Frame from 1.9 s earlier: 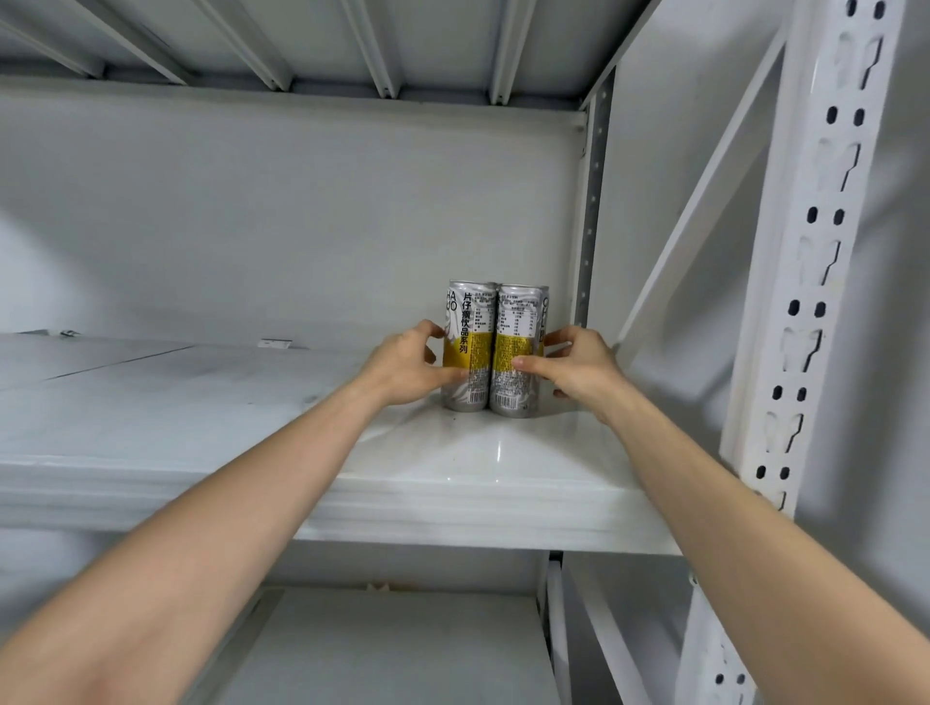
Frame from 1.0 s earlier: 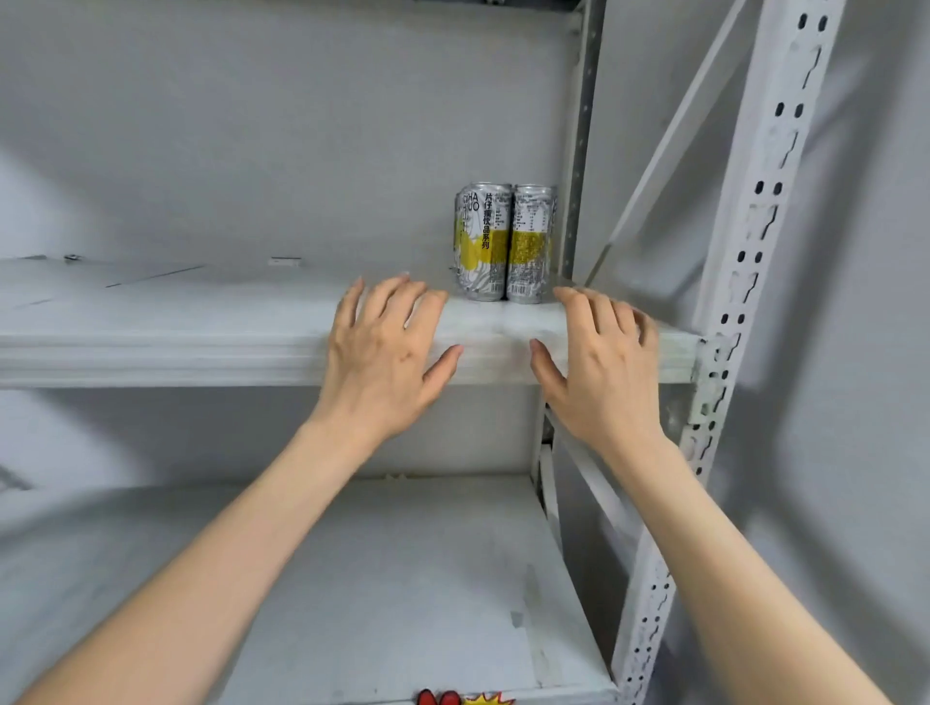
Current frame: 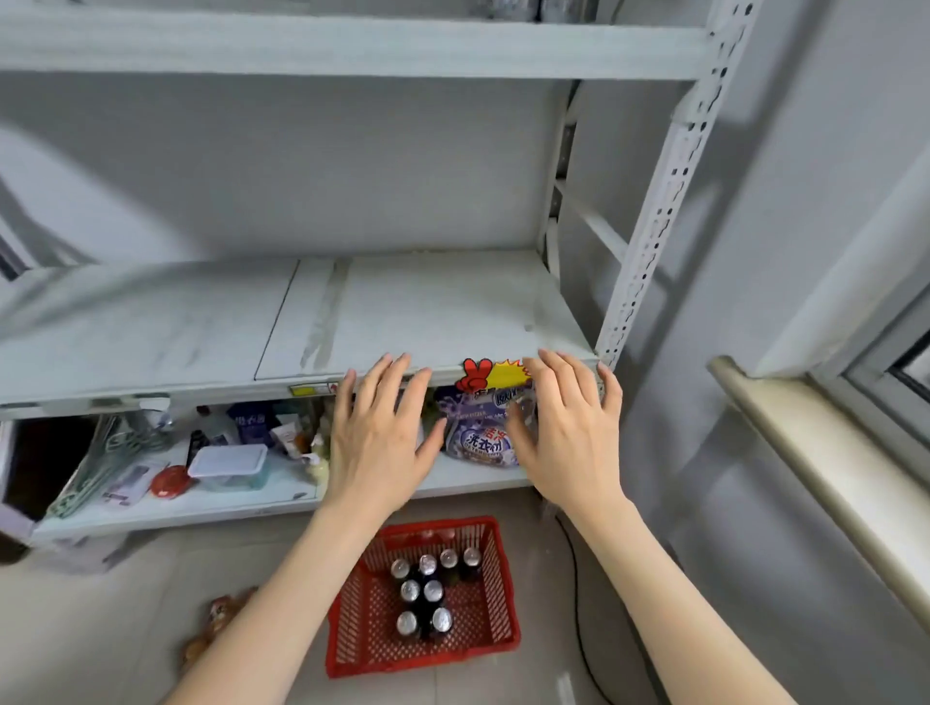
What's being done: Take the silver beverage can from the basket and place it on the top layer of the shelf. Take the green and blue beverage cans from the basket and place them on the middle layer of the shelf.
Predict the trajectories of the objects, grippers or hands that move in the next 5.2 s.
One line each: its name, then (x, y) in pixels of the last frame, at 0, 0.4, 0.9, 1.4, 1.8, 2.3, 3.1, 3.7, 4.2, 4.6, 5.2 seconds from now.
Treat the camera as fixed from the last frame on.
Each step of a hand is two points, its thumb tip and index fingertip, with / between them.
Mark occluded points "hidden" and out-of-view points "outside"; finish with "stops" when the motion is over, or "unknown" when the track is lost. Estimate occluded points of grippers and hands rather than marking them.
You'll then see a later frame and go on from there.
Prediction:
green 7up can: (410, 595) (410, 595) (410, 595) (410, 595) (410, 595) (410, 595) (415, 596) (403, 583) (386, 549) (363, 520) (326, 415)
blue Pepsi can: (433, 595) (433, 595) (433, 595) (433, 595) (433, 595) (433, 595) (436, 595) (433, 580) (422, 536) (410, 511) (409, 411)
left hand: (437, 416)/(415, 375) (375, 583)/(358, 533) (341, 690)/(331, 637) (378, 625)/(372, 590) (398, 606)/(392, 579) (416, 601)/(410, 573) (417, 610)/(413, 581) (405, 599)/(402, 564) (386, 566)/(385, 529) (358, 547)/(362, 500) (322, 433)/(355, 373)
right hand: (517, 398)/(534, 365) (450, 580)/(473, 529) (425, 675)/(443, 627) (426, 625)/(442, 593) (431, 602)/(443, 579) (429, 602)/(437, 576) (433, 608)/(435, 577) (432, 594)/(433, 562) (424, 548)/(423, 514) (404, 533)/(408, 488) (412, 425)/(399, 372)

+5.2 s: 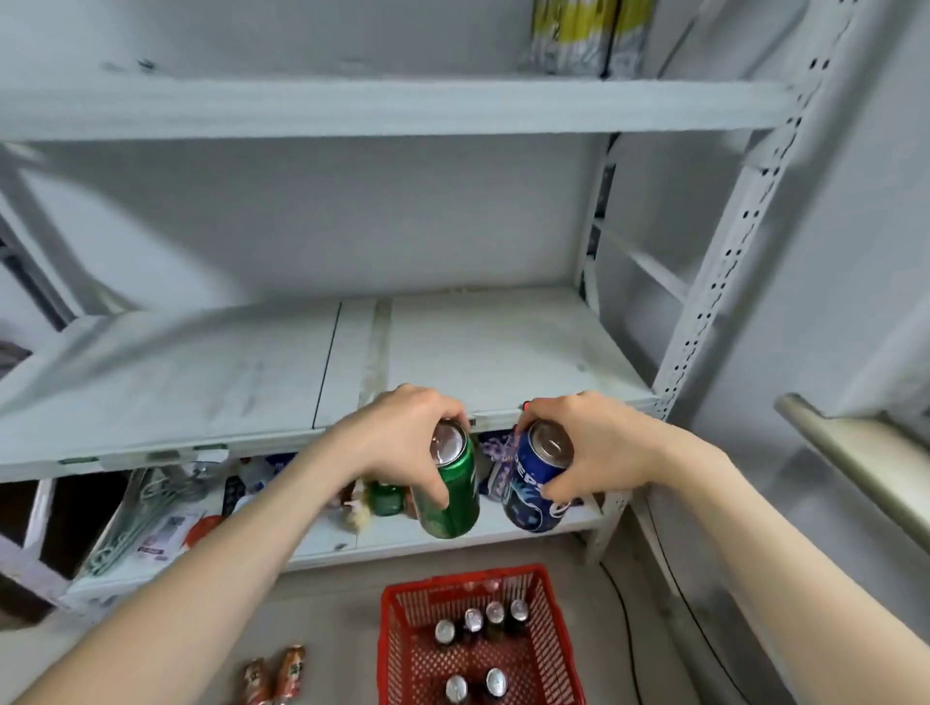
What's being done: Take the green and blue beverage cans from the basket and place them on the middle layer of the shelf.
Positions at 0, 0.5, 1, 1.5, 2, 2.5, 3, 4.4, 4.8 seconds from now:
green 7up can: (449, 483) (533, 246) (535, 15) outside (448, 19) (449, 34) (447, 35) (434, 42) (436, 38)
blue Pepsi can: (538, 477) (644, 239) (664, 15) outside (520, 16) (509, 36) (505, 31) (480, 37) (480, 36)
left hand: (449, 503)/(469, 435) (516, 251)/(536, 193) outside outside outside (457, 16)/outside (456, 34)/(432, 3) (446, 41)/(416, 23) (439, 43)/(412, 12)
right hand: (546, 492)/(517, 434) (656, 228)/(611, 182) outside outside outside (494, 6)/outside (500, 30)/(510, 7) (471, 31)/(488, 16) (472, 38)/(494, 15)

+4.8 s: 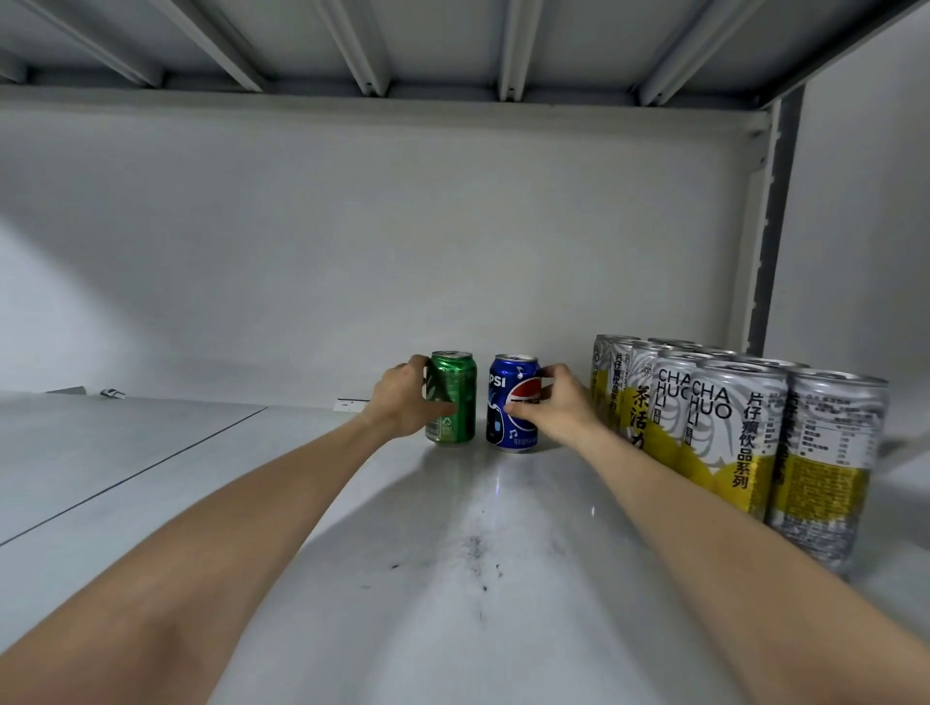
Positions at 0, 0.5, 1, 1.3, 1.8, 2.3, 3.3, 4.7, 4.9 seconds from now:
left hand: (454, 407)/(425, 365) (435, 436)/(425, 369) (358, 558)/(355, 451) outside/(267, 631) unknown
right hand: (501, 409)/(536, 376) (504, 432)/(530, 369) (519, 581)/(571, 471) outside/(655, 699) unknown

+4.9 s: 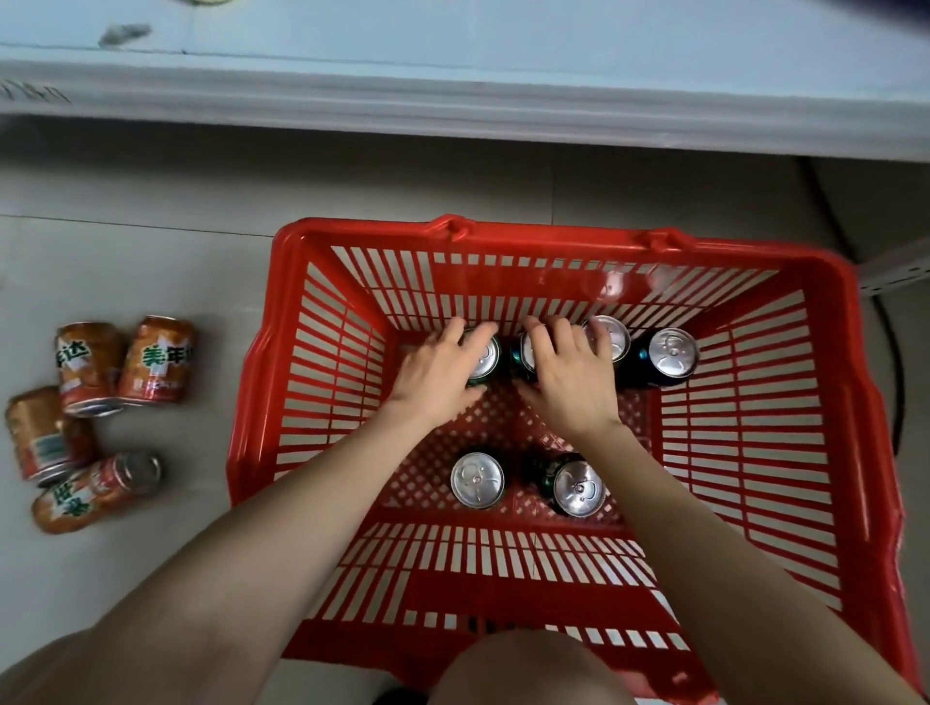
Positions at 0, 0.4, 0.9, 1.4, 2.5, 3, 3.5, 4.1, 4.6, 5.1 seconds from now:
green 7up can: (482, 358) (466, 370) (440, 377) hidden hidden hidden hidden hidden hidden hidden
blue Pepsi can: (525, 356) (527, 368) (550, 378) hidden hidden hidden hidden hidden hidden hidden
left hand: (481, 386)/(486, 324) (464, 399)/(467, 337) (442, 427)/(445, 329) unknown
right hand: (522, 382)/(538, 324) (528, 397)/(541, 350) (560, 430)/(559, 350) unknown

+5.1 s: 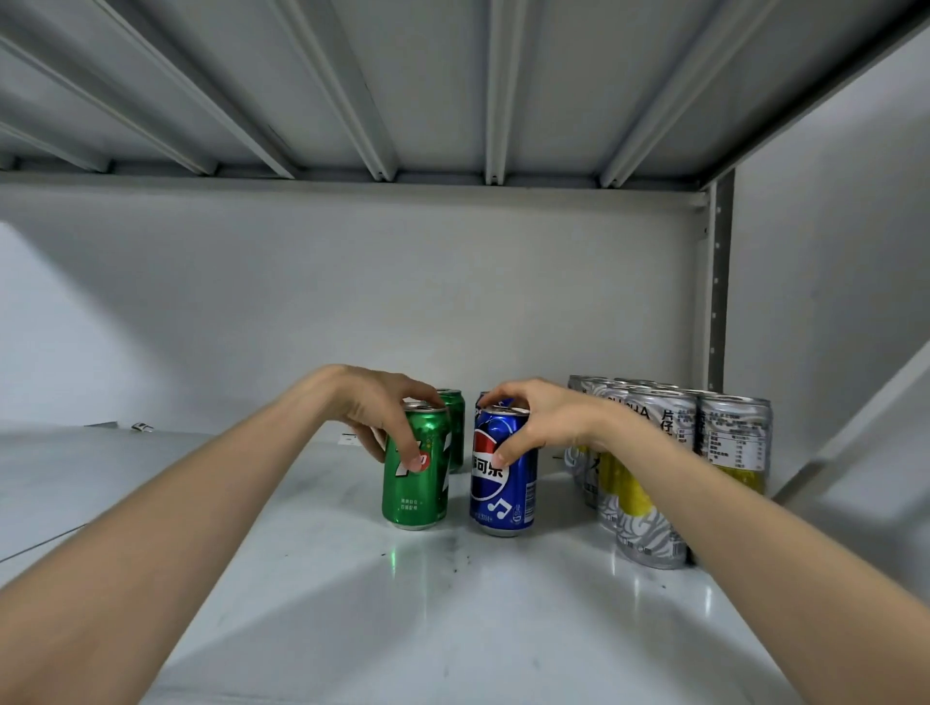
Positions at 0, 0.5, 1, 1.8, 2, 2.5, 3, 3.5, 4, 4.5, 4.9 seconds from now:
green 7up can: (417, 467) (416, 466) (427, 454) (437, 440) (436, 440) (435, 440) (435, 440) (435, 440) (435, 440) (435, 440) hidden
blue Pepsi can: (503, 471) (501, 471) (497, 459) (491, 444) (491, 444) (490, 444) (490, 444) (490, 444) (490, 444) (490, 444) hidden
left hand: (413, 469)/(443, 416) (416, 489)/(428, 434) (427, 470)/(432, 425) (439, 454)/(432, 418) (438, 453)/(430, 419) (423, 434)/(407, 414) (375, 479)/(368, 436) (287, 583)/(289, 505) unknown
right hand: (495, 462)/(482, 405) (495, 483)/(494, 450) (487, 467)/(498, 444) (479, 452)/(496, 429) (481, 451)/(499, 427) (486, 439)/(519, 415) (471, 465)/(510, 414) (442, 581)/(494, 493) unknown

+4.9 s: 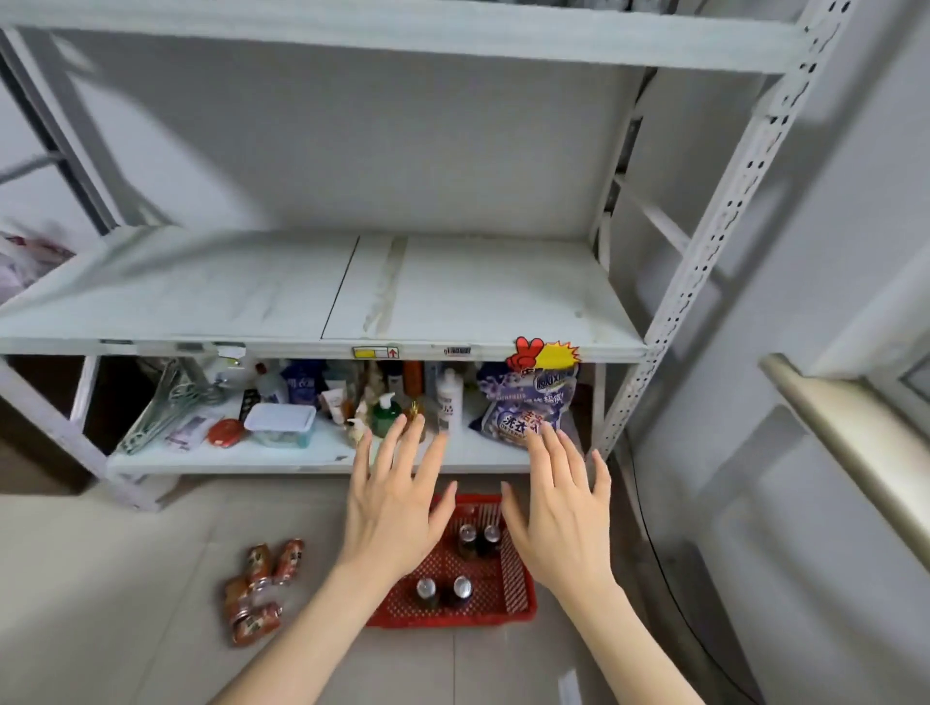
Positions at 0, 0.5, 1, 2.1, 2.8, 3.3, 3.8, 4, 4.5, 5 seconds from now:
green 7up can: (426, 593) (426, 593) (426, 593) (426, 593) (433, 590) (430, 579) (430, 550) (430, 530) (424, 502) (425, 431)
blue Pepsi can: (461, 592) (461, 592) (461, 592) (461, 592) (456, 592) (459, 582) (459, 550) (462, 527) (465, 493) (499, 436)
left hand: (449, 481)/(434, 439) (454, 645)/(437, 607) (451, 615)/(437, 586) (441, 583)/(433, 561) (434, 601)/(431, 578) (431, 592)/(429, 568) (434, 565)/(432, 538) (433, 545)/(431, 518) (422, 524)/(430, 483) (419, 447)/(449, 398)
right hand: (509, 483)/(534, 434) (509, 659)/(525, 611) (499, 647)/(513, 601) (457, 593)/(461, 570) (455, 601)/(455, 577) (455, 593)/(461, 569) (460, 562)/(462, 534) (460, 537)/(463, 507) (458, 508)/(459, 465) (507, 445)/(488, 395)

